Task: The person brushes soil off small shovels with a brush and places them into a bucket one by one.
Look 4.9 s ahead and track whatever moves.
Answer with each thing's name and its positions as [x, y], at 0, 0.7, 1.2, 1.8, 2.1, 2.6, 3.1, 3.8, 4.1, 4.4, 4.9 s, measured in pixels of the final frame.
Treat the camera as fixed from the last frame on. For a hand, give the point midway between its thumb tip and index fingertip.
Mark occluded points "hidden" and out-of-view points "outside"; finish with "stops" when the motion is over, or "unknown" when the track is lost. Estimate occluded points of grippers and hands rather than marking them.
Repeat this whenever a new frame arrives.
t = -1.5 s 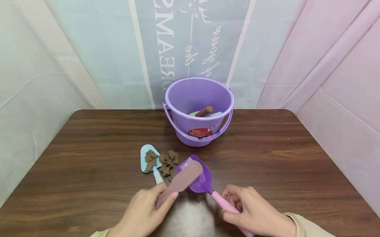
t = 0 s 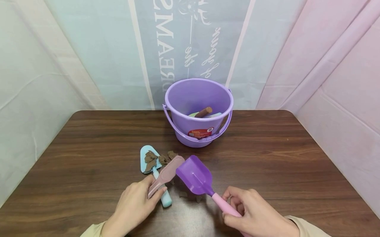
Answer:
pink scrub brush with white bristles: [164, 176] [175, 184] [180, 195] [169, 182] [166, 175] [165, 175] [184, 200] [170, 182] [165, 175] [163, 172] [181, 199]
left hand: [163, 192] [175, 197] [182, 209] [171, 196] [166, 190] [166, 189] [184, 213] [171, 195] [165, 188] [163, 185] [181, 212]
right hand: [227, 217] [227, 213] [224, 212] [227, 216] [228, 217] [230, 215] [224, 209] [226, 217] [227, 218] [228, 220] [224, 211]

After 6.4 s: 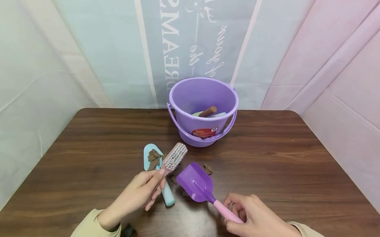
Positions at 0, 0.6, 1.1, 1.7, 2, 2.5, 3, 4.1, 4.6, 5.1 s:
pink scrub brush with white bristles: [166, 169] [166, 175] [174, 184] [174, 193] [170, 191] [167, 190] [166, 191] [166, 192] [168, 194] [168, 195]
purple shovel with pink handle: [214, 201] [220, 187] [226, 167] [229, 142] [229, 130] [231, 110] [225, 103] [216, 99] [211, 104] [208, 106]
left hand: [165, 183] [164, 187] [169, 197] [168, 208] [164, 207] [163, 207] [161, 207] [160, 210] stops
right hand: [229, 222] [236, 210] [239, 188] [240, 161] [241, 146] [241, 123] [235, 111] [227, 103] [220, 105] [217, 106]

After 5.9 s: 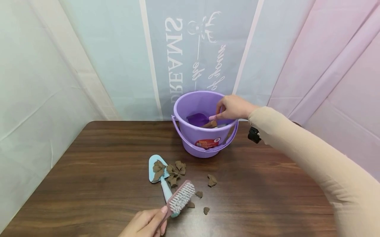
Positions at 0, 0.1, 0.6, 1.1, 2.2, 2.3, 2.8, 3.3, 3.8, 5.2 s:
pink scrub brush with white bristles: [172, 205] [172, 206] [168, 208] [168, 208] [163, 210] [163, 209] [166, 212] [165, 213] [164, 213] [169, 215]
light blue trowel: [163, 181] [163, 181] [163, 181] [163, 181] [163, 181] [163, 181] [163, 181] [162, 179] [161, 182] [191, 188]
left hand: [166, 223] [166, 223] [162, 226] [162, 226] [155, 229] [155, 228] [157, 229] [156, 231] [155, 232] [159, 229]
right hand: [219, 118] [219, 118] [219, 114] [212, 118] [177, 182] [173, 186] [168, 196] [164, 197] [168, 197] [203, 204]

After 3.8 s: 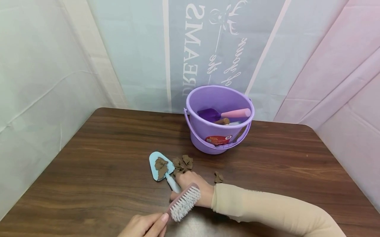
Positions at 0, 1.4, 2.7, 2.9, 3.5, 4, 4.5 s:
pink scrub brush with white bristles: [175, 210] [180, 212] [190, 196] [189, 195] [186, 191] [183, 186] [180, 181]
light blue trowel: [168, 177] [200, 185] [211, 194] stops
left hand: [165, 229] [170, 226] [183, 210] [182, 208] [180, 203] [177, 198] [175, 192]
right hand: [178, 193] [215, 203] [225, 213] [226, 213] [227, 215] stops

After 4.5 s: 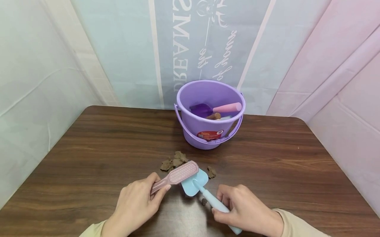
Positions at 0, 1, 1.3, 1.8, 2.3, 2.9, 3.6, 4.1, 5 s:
pink scrub brush with white bristles: [171, 178] [158, 170] [157, 169] [182, 192] [186, 195] [175, 180] [158, 170] [183, 188] [180, 186]
light blue trowel: [202, 190] [205, 193] [205, 193] [206, 193] [207, 196] [205, 194] stops
left hand: [167, 190] [155, 182] [153, 182] [175, 205] [181, 210] [169, 195] [155, 183] [176, 200] [173, 200]
right hand: [220, 212] [222, 216] [223, 216] [223, 215] [223, 216] stops

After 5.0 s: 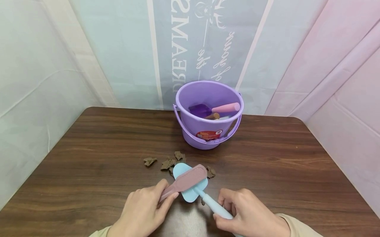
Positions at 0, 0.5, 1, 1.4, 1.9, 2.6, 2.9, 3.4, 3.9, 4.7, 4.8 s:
pink scrub brush with white bristles: [179, 185] [166, 174] [158, 170] [176, 188] [187, 205] [183, 198] [176, 191] [165, 173] [163, 171] [188, 203] [187, 202]
light blue trowel: [202, 194] [203, 194] [203, 193] [203, 188] [203, 187] [204, 188] [204, 190] [202, 195] [205, 194] [204, 191] [204, 191]
left hand: [173, 199] [162, 187] [155, 183] [171, 198] [183, 219] [180, 213] [174, 204] [163, 188] [163, 186] [183, 218] [183, 216]
right hand: [222, 217] [223, 218] [224, 217] [222, 214] [220, 210] [221, 212] [222, 216] [222, 220] [225, 219] [223, 215] [224, 215]

